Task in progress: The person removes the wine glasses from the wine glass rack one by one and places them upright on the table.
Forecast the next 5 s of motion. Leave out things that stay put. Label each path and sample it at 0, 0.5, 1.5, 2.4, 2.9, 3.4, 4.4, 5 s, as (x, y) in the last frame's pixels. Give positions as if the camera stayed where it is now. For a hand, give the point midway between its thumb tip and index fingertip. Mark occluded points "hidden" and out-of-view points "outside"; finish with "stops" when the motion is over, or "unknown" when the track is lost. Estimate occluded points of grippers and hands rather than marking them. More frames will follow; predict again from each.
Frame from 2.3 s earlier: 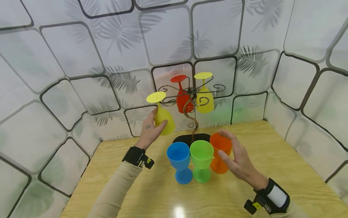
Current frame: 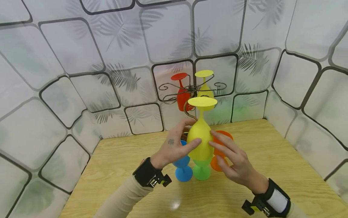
yellow plastic wine glass: (201, 133) (207, 137) (217, 153) (228, 154) (228, 162) (228, 165) stops
left hand: (199, 131) (205, 129) (206, 138) (215, 143) (219, 153) (220, 156) stops
right hand: (213, 148) (214, 149) (216, 160) (232, 149) (230, 154) (230, 159) stops

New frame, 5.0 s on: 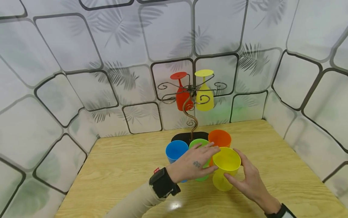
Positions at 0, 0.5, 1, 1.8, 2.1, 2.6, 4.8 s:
left hand: (219, 159) (218, 160) (208, 148) (172, 114) (171, 105) (176, 98) unknown

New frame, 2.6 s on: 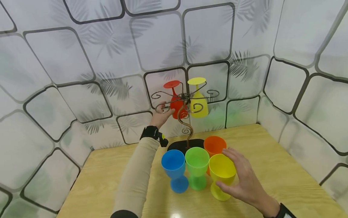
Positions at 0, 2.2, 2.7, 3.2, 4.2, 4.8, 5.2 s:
red plastic wine glass: (177, 102) hidden (175, 103) (167, 108) (154, 125) (153, 131) (154, 136)
right hand: (218, 166) (231, 169) (227, 170) (227, 173) (222, 174) stops

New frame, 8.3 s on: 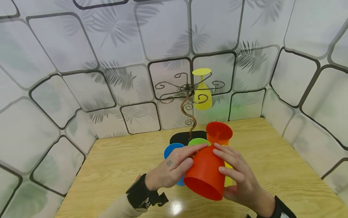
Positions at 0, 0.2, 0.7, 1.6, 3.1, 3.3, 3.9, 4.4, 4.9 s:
red plastic wine glass: (208, 165) (214, 168) (220, 170) (206, 169) (204, 177) stops
left hand: (202, 151) (203, 153) (204, 160) (200, 162) (200, 171) stops
right hand: (214, 176) (220, 176) (226, 168) (210, 167) (205, 174) (206, 172) (207, 171) stops

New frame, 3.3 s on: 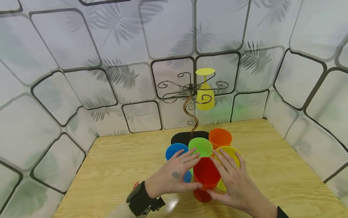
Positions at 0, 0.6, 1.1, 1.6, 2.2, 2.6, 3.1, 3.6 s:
left hand: (203, 172) (203, 173) (205, 173) (205, 173) (204, 172) (202, 154) (202, 127) (201, 114)
right hand: (208, 173) (209, 173) (211, 172) (211, 172) (209, 172) (211, 164) (220, 143) (226, 121)

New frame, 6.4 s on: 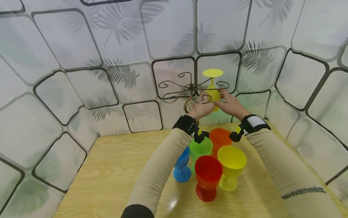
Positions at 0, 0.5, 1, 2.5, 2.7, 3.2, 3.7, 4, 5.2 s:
yellow plastic wine glass: (213, 91) (208, 92) (206, 92) (221, 93) (225, 95) (231, 100) (235, 103) (232, 106) (206, 127)
right hand: (215, 95) (211, 94) (210, 94) (222, 96) (226, 98) (233, 102) (237, 106) (235, 109) (212, 135)

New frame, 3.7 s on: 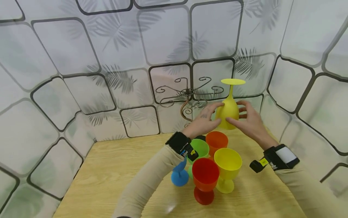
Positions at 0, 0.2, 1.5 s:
yellow plastic wine glass: (229, 107) (227, 109) (203, 128)
left hand: (222, 112) (220, 113) (201, 127)
right hand: (231, 109) (229, 112) (208, 137)

